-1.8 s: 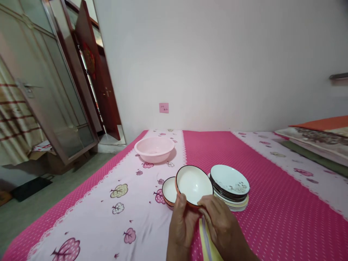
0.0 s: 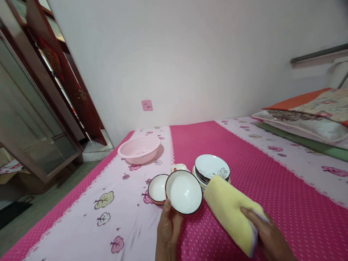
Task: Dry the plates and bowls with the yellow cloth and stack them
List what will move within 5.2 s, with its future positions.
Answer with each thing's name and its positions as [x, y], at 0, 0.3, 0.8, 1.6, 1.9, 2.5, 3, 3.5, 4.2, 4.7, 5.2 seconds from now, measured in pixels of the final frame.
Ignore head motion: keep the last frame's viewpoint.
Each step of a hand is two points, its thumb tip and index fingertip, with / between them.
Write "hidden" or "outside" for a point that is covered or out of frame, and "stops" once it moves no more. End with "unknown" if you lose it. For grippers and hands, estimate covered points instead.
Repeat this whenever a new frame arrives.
orange bowl with white interior: [184, 192] [175, 190] [180, 190] [196, 198] [191, 200] [199, 199] [195, 197] [197, 199] [193, 202] [189, 197] [194, 201]
yellow cloth: [233, 212] [226, 224] [234, 226] [230, 203] [207, 196] [218, 214] [203, 208] [215, 213] [209, 223] [204, 209] [206, 212]
left hand: [168, 197]/[167, 187] [159, 196]/[160, 182] [164, 196]/[166, 184] [186, 199]/[186, 185] [190, 202]/[191, 185] [196, 205]/[193, 184] [187, 204]/[191, 192] [192, 203]/[188, 183] [184, 193]/[196, 190] [176, 194]/[187, 186] [179, 193]/[192, 191]
right hand: [239, 205]/[229, 200] [230, 251]/[219, 226] [210, 231]/[204, 211] [228, 197]/[225, 185] [201, 197]/[193, 191] [204, 203]/[201, 190] [195, 221]/[191, 196] [199, 213]/[197, 194] [205, 221]/[193, 198] [189, 237]/[194, 192] [198, 226]/[191, 198]

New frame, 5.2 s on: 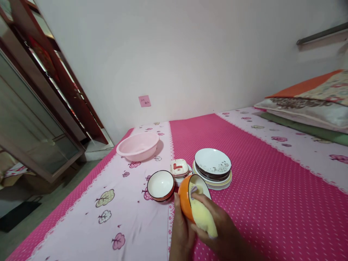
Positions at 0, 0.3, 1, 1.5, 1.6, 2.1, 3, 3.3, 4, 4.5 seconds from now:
orange bowl with white interior: [192, 197] [197, 196] [200, 202] [198, 198] [199, 199] [199, 196] [205, 206] [201, 202] [197, 201] [199, 197]
yellow cloth: [202, 211] [218, 205] [206, 214] [215, 200] [213, 203] [213, 195] [216, 205] [221, 204] [206, 213] [212, 203]
left hand: [177, 191]/[190, 187] [192, 199]/[195, 184] [185, 191]/[198, 189] [193, 199]/[196, 185] [189, 196]/[197, 188] [196, 196]/[199, 184] [190, 195]/[208, 192] [201, 207]/[190, 179] [182, 188]/[196, 189] [189, 192]/[198, 187]
right hand: [197, 223]/[189, 195] [203, 212]/[200, 190] [203, 227]/[193, 201] [203, 210]/[198, 195] [203, 217]/[197, 199] [201, 202]/[199, 185] [213, 211]/[204, 201] [210, 197]/[203, 190] [204, 226]/[193, 211] [201, 216]/[196, 199]

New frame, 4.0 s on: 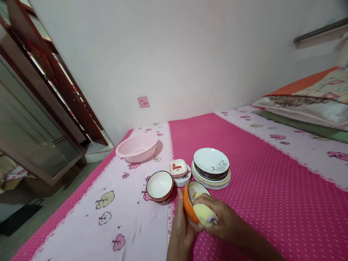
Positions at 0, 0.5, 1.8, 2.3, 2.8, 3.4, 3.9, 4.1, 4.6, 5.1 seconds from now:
orange bowl with white interior: [195, 201] [197, 197] [197, 204] [202, 206] [195, 198] [185, 192] [188, 191] [190, 190] [198, 205] [192, 208]
yellow cloth: [204, 212] [210, 202] [207, 194] [226, 190] [245, 186] [223, 198] [203, 208] [204, 205] [220, 207] [210, 205]
left hand: [181, 188]/[194, 189] [187, 192]/[196, 187] [179, 191]/[197, 187] [195, 204]/[200, 189] [175, 193]/[182, 183] [180, 191]/[193, 181] unknown
right hand: [202, 226]/[191, 211] [199, 216]/[194, 199] [214, 203]/[203, 184] unknown

